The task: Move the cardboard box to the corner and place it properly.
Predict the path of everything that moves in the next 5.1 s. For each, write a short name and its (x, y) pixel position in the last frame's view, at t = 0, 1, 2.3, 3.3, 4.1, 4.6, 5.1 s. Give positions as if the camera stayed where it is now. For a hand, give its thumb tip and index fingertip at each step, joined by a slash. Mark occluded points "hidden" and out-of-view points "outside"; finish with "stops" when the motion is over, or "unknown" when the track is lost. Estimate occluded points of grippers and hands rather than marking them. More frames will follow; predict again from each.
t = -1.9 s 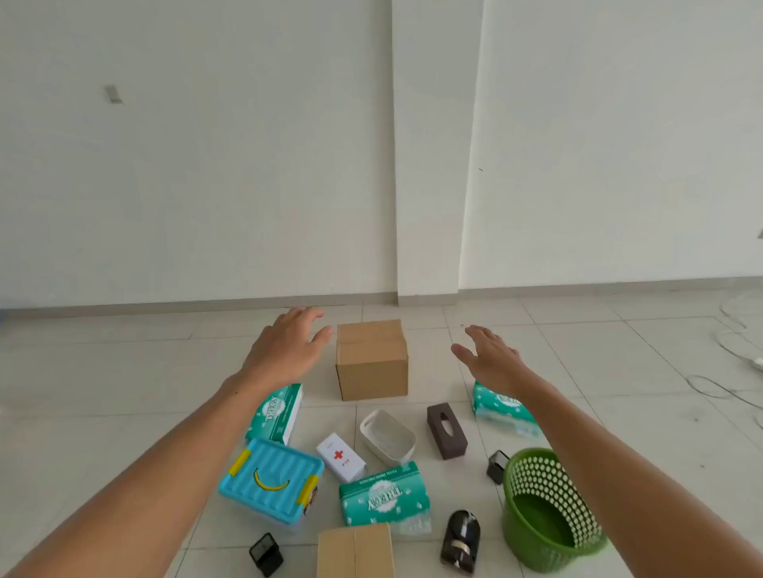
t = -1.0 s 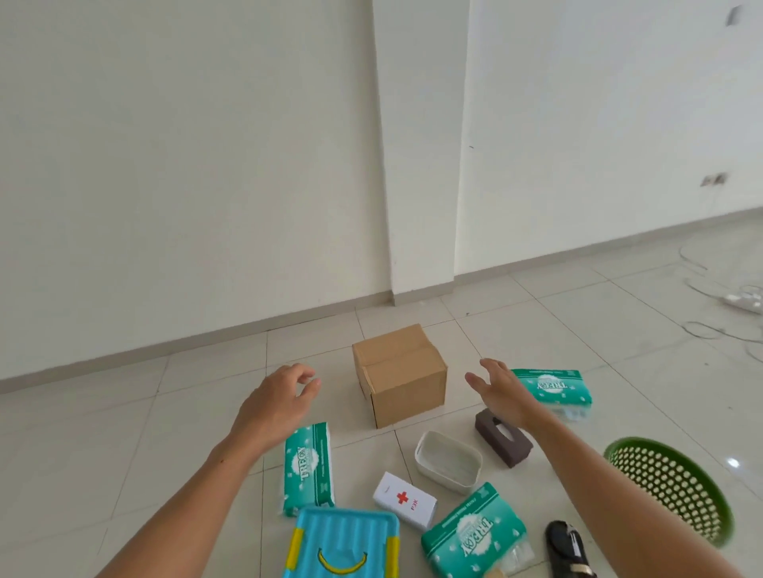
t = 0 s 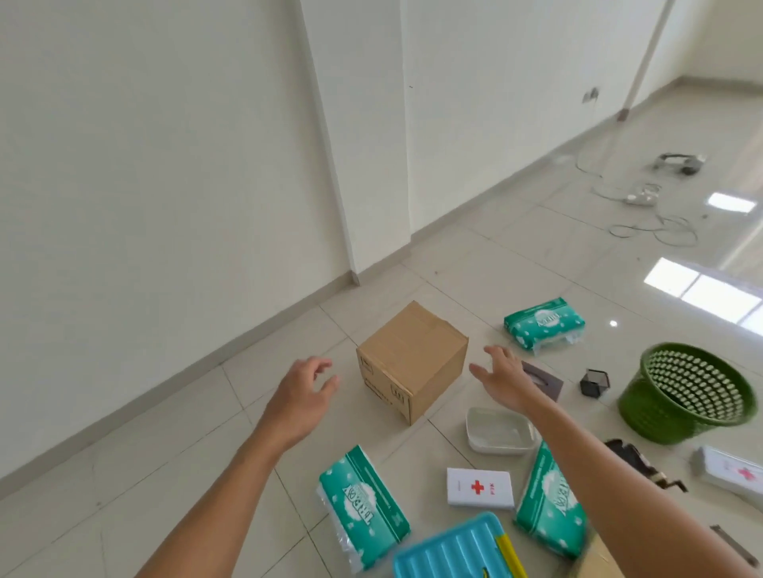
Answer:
large cardboard box: (412, 359) (412, 359) (415, 366) (348, 308) (349, 298) (350, 296) (345, 293)
left hand: (337, 374)/(333, 358) (322, 270)/(329, 274) (385, 341)/(387, 336) (323, 286)/(318, 287) (321, 295)/(325, 283) (307, 300)/(321, 287) (307, 298)/(322, 286)
right hand: (472, 366)/(486, 349) (377, 329)/(388, 331) (420, 362)/(426, 368) (349, 302)/(356, 307) (347, 293)/(356, 303) stops

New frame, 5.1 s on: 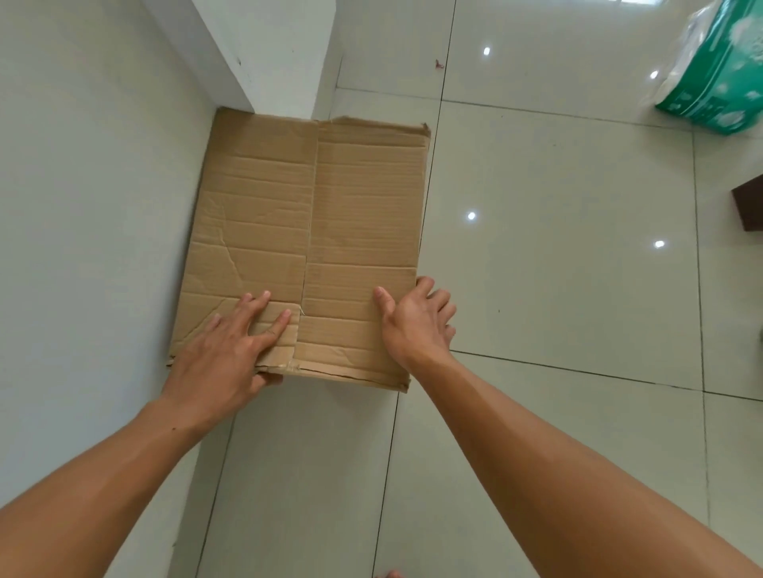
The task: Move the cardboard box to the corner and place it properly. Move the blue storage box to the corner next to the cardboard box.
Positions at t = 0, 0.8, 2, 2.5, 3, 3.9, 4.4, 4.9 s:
large cardboard box: (306, 248) (320, 257) stops

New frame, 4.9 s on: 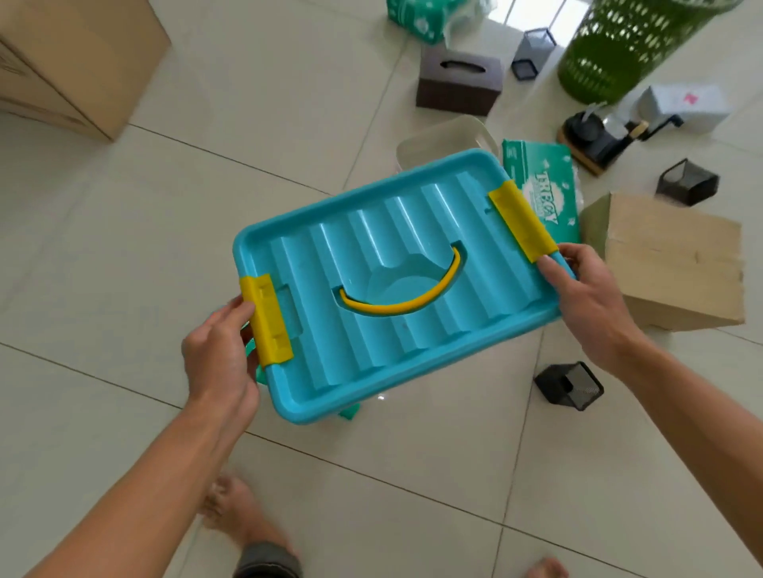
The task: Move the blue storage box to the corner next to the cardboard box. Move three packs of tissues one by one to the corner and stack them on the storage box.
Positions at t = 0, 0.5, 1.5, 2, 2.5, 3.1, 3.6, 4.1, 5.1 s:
blue-lidded storage box: (399, 286) (188, 203) (52, 191) (39, 231) (22, 194) outside stops
green tissue pack: (348, 411) (348, 411) (348, 411) (348, 411) (348, 411) (348, 411) (348, 411) (318, 358) (244, 276)
left hand: (254, 303)/(257, 296) outside outside outside outside outside (183, 217)/(193, 215) (240, 327)/(240, 326) (114, 269)/(118, 249)
right hand: (539, 252)/(539, 250) (282, 112)/(289, 116) (76, 107)/(69, 96) (25, 147)/(1, 129) (7, 125)/(1, 110) (86, 115)/(94, 104) (327, 242)/(338, 236) (352, 388)/(372, 392) (260, 301)/(276, 285)

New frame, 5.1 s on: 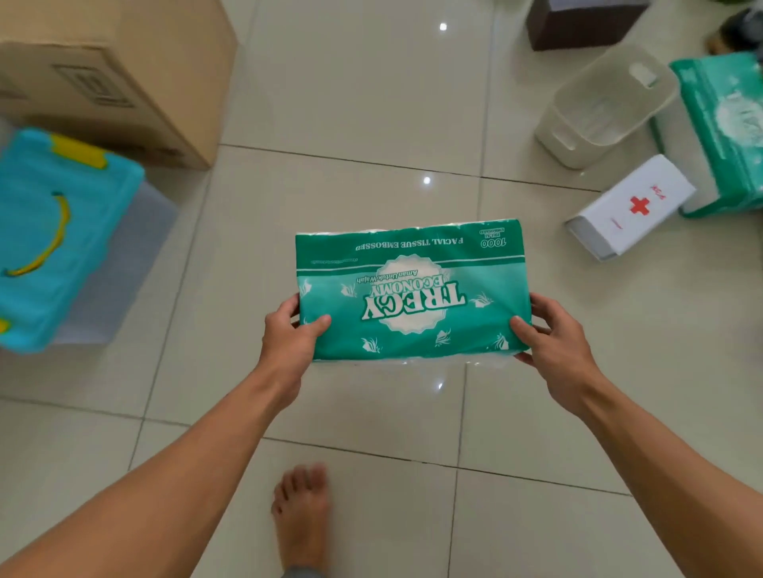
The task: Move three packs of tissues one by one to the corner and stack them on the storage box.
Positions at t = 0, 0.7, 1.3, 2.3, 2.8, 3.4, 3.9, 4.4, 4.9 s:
green tissue pack: (412, 291) (164, 243) (79, 269) (53, 217) outside (78, 207) (46, 234) stops
left hand: (325, 315)/(314, 289) outside outside outside outside outside (27, 181)/outside (410, 26)/(414, 4) outside
right hand: (515, 318)/(518, 294) (212, 236)/(210, 201) (14, 153)/(87, 143) outside outside (32, 278)/(80, 240) (205, 222)/(221, 185) (558, 111)/(563, 84) outside

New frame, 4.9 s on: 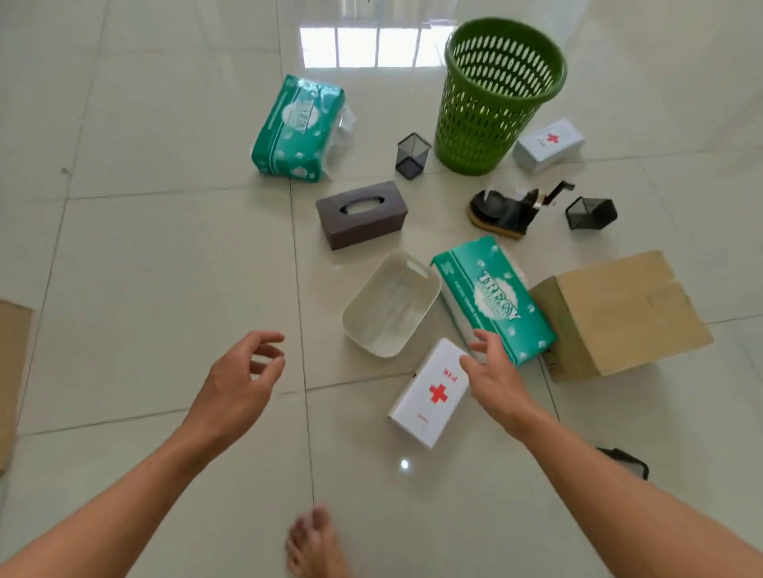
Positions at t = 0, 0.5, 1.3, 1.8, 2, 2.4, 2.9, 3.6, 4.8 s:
green tissue pack: (494, 300) (494, 300) (494, 299) (510, 301) (518, 300) (515, 299) (355, 326) outside outside
left hand: (281, 355)/(286, 338) (410, 298)/(413, 289) (482, 270)/(462, 252) (517, 272)/(488, 256) (527, 278)/(500, 258) (497, 280)/(465, 268) (293, 342)/(276, 335) outside outside
right hand: (463, 355)/(472, 330) (502, 341)/(506, 334) (499, 339)/(534, 337) (513, 347)/(546, 349) (531, 358)/(557, 348) (558, 328)/(557, 328) (439, 318)/(435, 310) (18, 557)/(74, 460) outside

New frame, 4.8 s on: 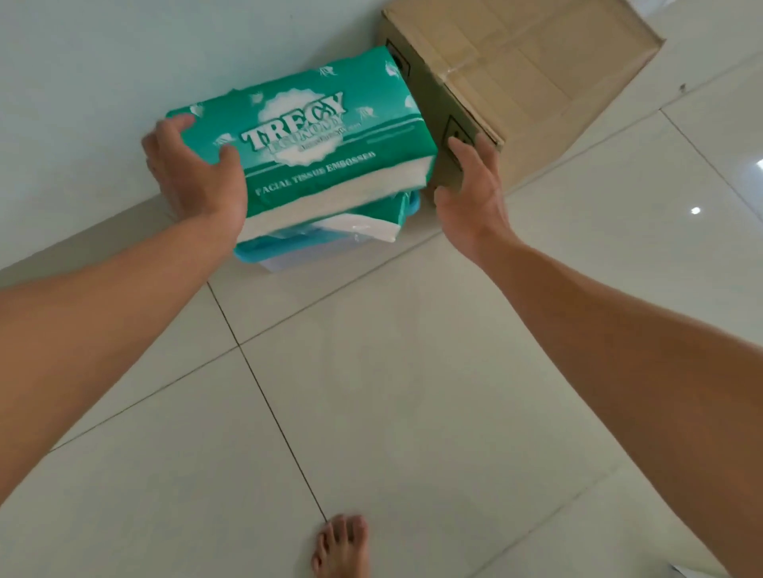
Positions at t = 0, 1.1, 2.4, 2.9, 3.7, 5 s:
green tissue pack: (304, 143) hidden hidden hidden hidden (272, 222)
green tissue pack: outside outside outside outside outside (411, 26)
left hand: (221, 147)/(188, 123) outside outside outside outside (266, 28)/outside
right hand: (441, 187)/(450, 138) outside outside outside outside outside

